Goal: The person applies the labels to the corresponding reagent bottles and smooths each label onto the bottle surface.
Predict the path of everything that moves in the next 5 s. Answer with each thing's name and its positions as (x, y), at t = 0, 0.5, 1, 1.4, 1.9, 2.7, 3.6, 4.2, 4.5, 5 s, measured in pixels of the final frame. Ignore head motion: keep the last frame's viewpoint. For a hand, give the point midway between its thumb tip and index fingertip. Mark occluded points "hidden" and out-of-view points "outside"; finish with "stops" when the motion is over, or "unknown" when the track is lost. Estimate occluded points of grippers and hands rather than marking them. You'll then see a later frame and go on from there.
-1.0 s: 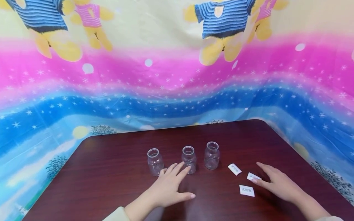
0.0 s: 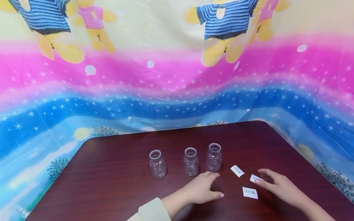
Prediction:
white handwritten label: (250, 193) (250, 193) (250, 193) (250, 193) (250, 193) (249, 193) (245, 183) (238, 179) (232, 179) (227, 181)
left hand: (223, 186) (234, 190) (244, 193) (247, 193) (248, 194) (247, 193) (242, 181) (235, 177) (230, 176) (224, 178)
right hand: (259, 177) (258, 185) (259, 193) (258, 193) (258, 195) (256, 194) (249, 183) (242, 178) (237, 177) (231, 179)

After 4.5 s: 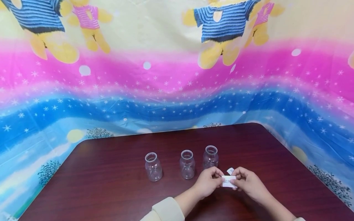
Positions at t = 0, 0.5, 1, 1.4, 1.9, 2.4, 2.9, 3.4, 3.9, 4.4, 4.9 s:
white handwritten label: (228, 182) (224, 184) (219, 185) (216, 186) (215, 187) (214, 188) (213, 188) (212, 188) (209, 189) (209, 192) (209, 194)
left hand: (226, 179) (221, 181) (215, 182) (212, 183) (212, 186) (211, 186) (210, 187) (208, 187) (209, 188) (210, 190) (209, 191)
right hand: (233, 180) (227, 182) (222, 183) (219, 183) (218, 185) (217, 186) (217, 186) (219, 184) (212, 190) (211, 192) (210, 194)

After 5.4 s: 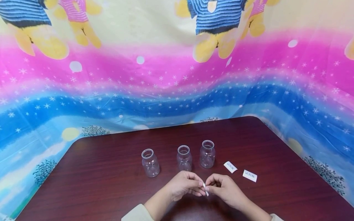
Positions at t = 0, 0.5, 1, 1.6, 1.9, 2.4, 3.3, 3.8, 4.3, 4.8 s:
white handwritten label: (206, 188) (207, 189) (206, 187) (206, 185) (205, 181) (207, 181) (207, 183) (206, 182) (206, 186) (204, 184)
white label backing paper: hidden hidden hidden hidden (202, 179) (202, 181) (200, 183) (198, 183) (196, 187) (197, 195)
left hand: (206, 186) (207, 185) (206, 185) (205, 183) (202, 180) (200, 179) (198, 181) (196, 182) (195, 184) (195, 189)
right hand: (207, 189) (207, 187) (207, 186) (208, 184) (210, 181) (211, 180) (208, 181) stops

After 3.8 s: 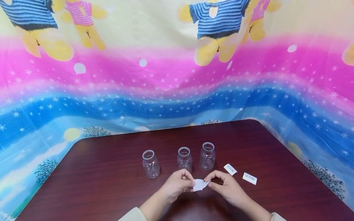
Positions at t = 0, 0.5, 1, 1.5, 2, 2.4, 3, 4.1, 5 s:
white handwritten label: (206, 184) (206, 187) (204, 186) (205, 187) (206, 188) (205, 188) (205, 187) (209, 178) (210, 170)
white label backing paper: (198, 185) (196, 188) (197, 196) (194, 202) (195, 207) stops
left hand: (196, 184) (195, 186) (195, 191) (193, 197) (194, 190) (200, 186) (203, 186) (206, 177) (208, 170)
right hand: (208, 183) (207, 185) (208, 184) (209, 185) (208, 184) (207, 184) (209, 182) (217, 177) (217, 168)

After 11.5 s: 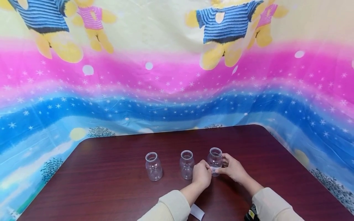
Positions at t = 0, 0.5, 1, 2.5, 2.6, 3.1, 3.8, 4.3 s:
left hand: (212, 170) (212, 169) (215, 168) (212, 165) (212, 165) (212, 168) (218, 177) (230, 182)
right hand: (218, 163) (218, 162) (218, 164) (219, 163) (220, 162) (221, 161) (232, 166) (243, 170)

